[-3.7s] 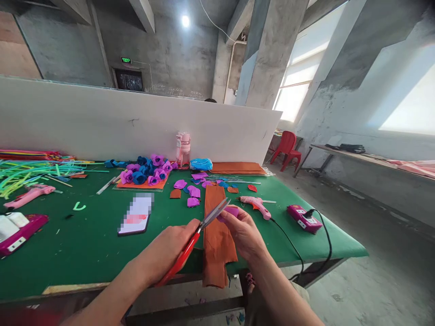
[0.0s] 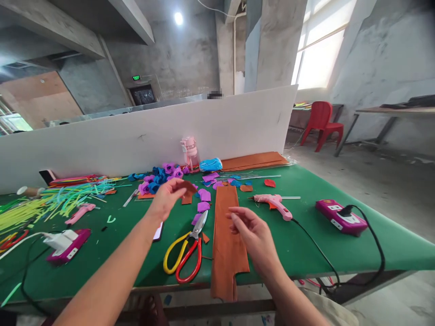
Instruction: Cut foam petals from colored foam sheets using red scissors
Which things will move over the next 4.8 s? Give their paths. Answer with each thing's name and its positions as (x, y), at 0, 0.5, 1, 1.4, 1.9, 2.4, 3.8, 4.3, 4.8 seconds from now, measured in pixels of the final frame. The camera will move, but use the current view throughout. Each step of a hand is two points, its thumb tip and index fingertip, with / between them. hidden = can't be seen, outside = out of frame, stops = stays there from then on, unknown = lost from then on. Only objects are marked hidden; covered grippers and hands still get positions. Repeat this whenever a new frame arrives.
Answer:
purple foam petal: (196, 219) (196, 219) (196, 219) (198, 220) (200, 194) (205, 196) stops
brown foam petal: (186, 188) (191, 207) stops
small purple foam petal: hidden hidden hidden hidden hidden hidden hidden (199, 218) (220, 275)
left hand: (190, 191)/(190, 188) (194, 201)/(193, 199) (193, 203)/(191, 201) (200, 218)/(198, 215) (200, 193)/(197, 191) (200, 200)/(198, 197) (201, 205)/(199, 203) (204, 218)/(204, 220) (214, 266)/(215, 273)
right hand: (231, 215)/(229, 212) (232, 213)/(229, 214) (234, 212)/(230, 213) (233, 214)/(230, 215) (231, 215)/(228, 217) (237, 212)/(232, 213) (239, 215)/(237, 215) (260, 276)/(258, 274) (220, 301)/(218, 302)

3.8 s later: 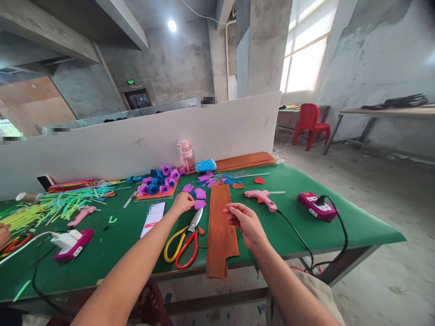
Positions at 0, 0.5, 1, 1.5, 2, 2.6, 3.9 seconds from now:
small purple foam petal: hidden (195, 213) (214, 259) (218, 277) (220, 291) (220, 292) (233, 302)
left hand: (197, 202)/(195, 201) (200, 212)/(200, 214) (209, 252)/(210, 258) (213, 272)/(214, 277) (214, 282)/(216, 289) (214, 282)/(214, 288) (227, 287)/(226, 297)
right hand: (229, 206)/(227, 208) (245, 254)/(245, 255) (213, 277)/(212, 280) (212, 295)/(216, 285) (229, 286)/(222, 288) (218, 290)/(218, 298) (233, 291)/(231, 304)

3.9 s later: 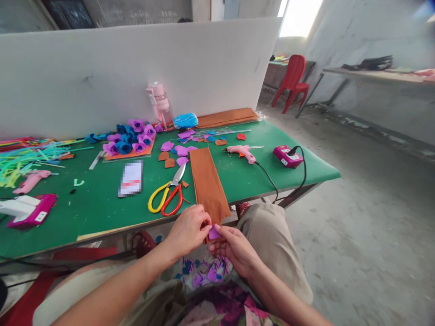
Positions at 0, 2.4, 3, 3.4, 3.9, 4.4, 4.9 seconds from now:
red and yellow scissors: (171, 190) (180, 252) (198, 240) (197, 239) (198, 238) (205, 236) (205, 234)
long brown foam sheet: (208, 187) (215, 189) stops
small purple foam petal: (214, 233) (225, 233) (226, 232) (226, 235) stops
left hand: (209, 224)/(208, 231) (165, 272)/(169, 268) (184, 248)/(187, 250) (184, 248)/(188, 250) (184, 248)/(187, 250) (191, 240)/(191, 243) (192, 244)/(193, 248)
right hand: (215, 225)/(213, 234) (223, 231)/(225, 233) (225, 231)/(224, 233) stops

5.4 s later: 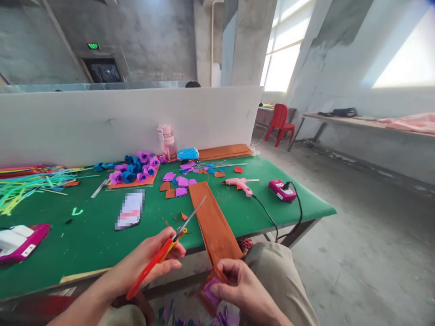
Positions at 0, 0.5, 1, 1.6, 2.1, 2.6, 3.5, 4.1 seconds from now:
red and yellow scissors: (170, 243) (184, 226) (168, 216) (161, 222) (174, 224) (166, 201) (157, 198) (161, 202)
long brown foam sheet: (214, 224) (214, 224) (214, 229) (230, 176) (226, 162) (223, 152) stops
small purple foam petal: (213, 290) (193, 255) (179, 231) (174, 236) (180, 238) (181, 218) (177, 200) (180, 206)
brown foam piece: (207, 294) (194, 247) (181, 226) (175, 231) (182, 234) (182, 214) (176, 196) (178, 202)
left hand: (178, 258)/(179, 246) (192, 239)/(187, 230) (174, 226)/(171, 219) (169, 232)/(165, 225) (178, 233)/(174, 230) (180, 209)/(174, 204) (172, 200)/(166, 198) (177, 206)/(171, 200)
right hand: (210, 292)/(217, 289) (195, 243)/(201, 241) (209, 217)/(213, 209) (229, 169)/(235, 172) unknown

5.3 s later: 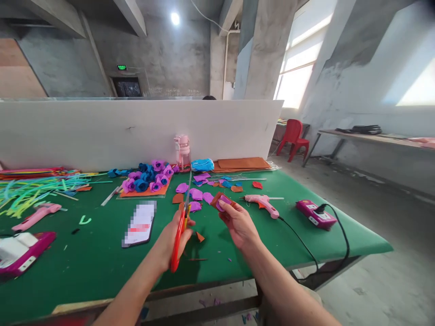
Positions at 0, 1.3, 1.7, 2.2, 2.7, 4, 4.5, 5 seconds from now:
red and yellow scissors: (183, 220) (201, 234) (202, 234) (204, 234) (205, 234) (185, 225) (183, 222) (180, 218)
small purple foam petal: (224, 203) (222, 203) (223, 203) (226, 204) (228, 203) (204, 237) (201, 228) (205, 220)
brown foam piece: (220, 200) (216, 202) (217, 202) (220, 202) (225, 200) (207, 233) (205, 223) (208, 216)
left hand: (193, 230)/(192, 223) (192, 249)/(198, 242) (191, 250)/(198, 241) (196, 251)/(200, 244) (197, 252)/(202, 246) (200, 239)/(194, 230) (199, 230)/(190, 224) (200, 223)/(190, 221)
right hand: (220, 201)/(222, 201) (217, 203)/(217, 201) (219, 202)/(217, 201) (221, 202)/(218, 199) (221, 202)/(219, 199) (198, 245)/(205, 248) (197, 233)/(197, 233) (199, 221)/(198, 218)

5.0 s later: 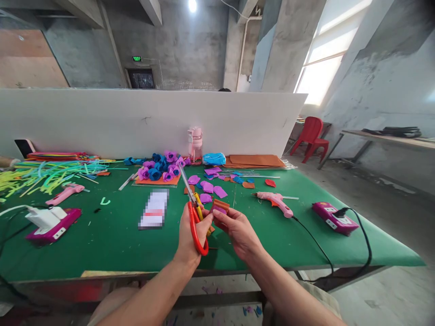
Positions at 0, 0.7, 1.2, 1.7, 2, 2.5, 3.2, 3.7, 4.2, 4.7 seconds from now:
red and yellow scissors: (194, 206) (209, 226) (212, 226) (213, 226) (212, 226) (213, 226) (215, 228) (214, 229) (200, 213) (207, 217)
small purple foam petal: (219, 210) (241, 194) (238, 197) (238, 199) (238, 199) (240, 198) (241, 199) (236, 203) (227, 219) hidden
brown foam piece: (222, 206) (246, 190) (241, 192) (240, 193) (240, 193) (242, 194) (244, 194) (239, 197) (227, 213) (219, 225)
left hand: (213, 213)/(203, 210) (197, 241)/(203, 236) (196, 241)/(206, 232) (204, 234)/(208, 230) (201, 234)/(207, 231) (202, 237)/(208, 232) (211, 241)/(212, 239) (210, 240)/(212, 237) (211, 225)/(206, 216) (212, 232)/(207, 219)
right hand: (213, 211)/(211, 208) (240, 193)/(241, 192) (234, 197)/(232, 194) (233, 198)/(231, 194) (233, 198)/(231, 194) (235, 197)/(233, 195) (237, 197)/(236, 194) (232, 201)/(229, 198) (222, 221)/(218, 218) (216, 236)/(207, 231)

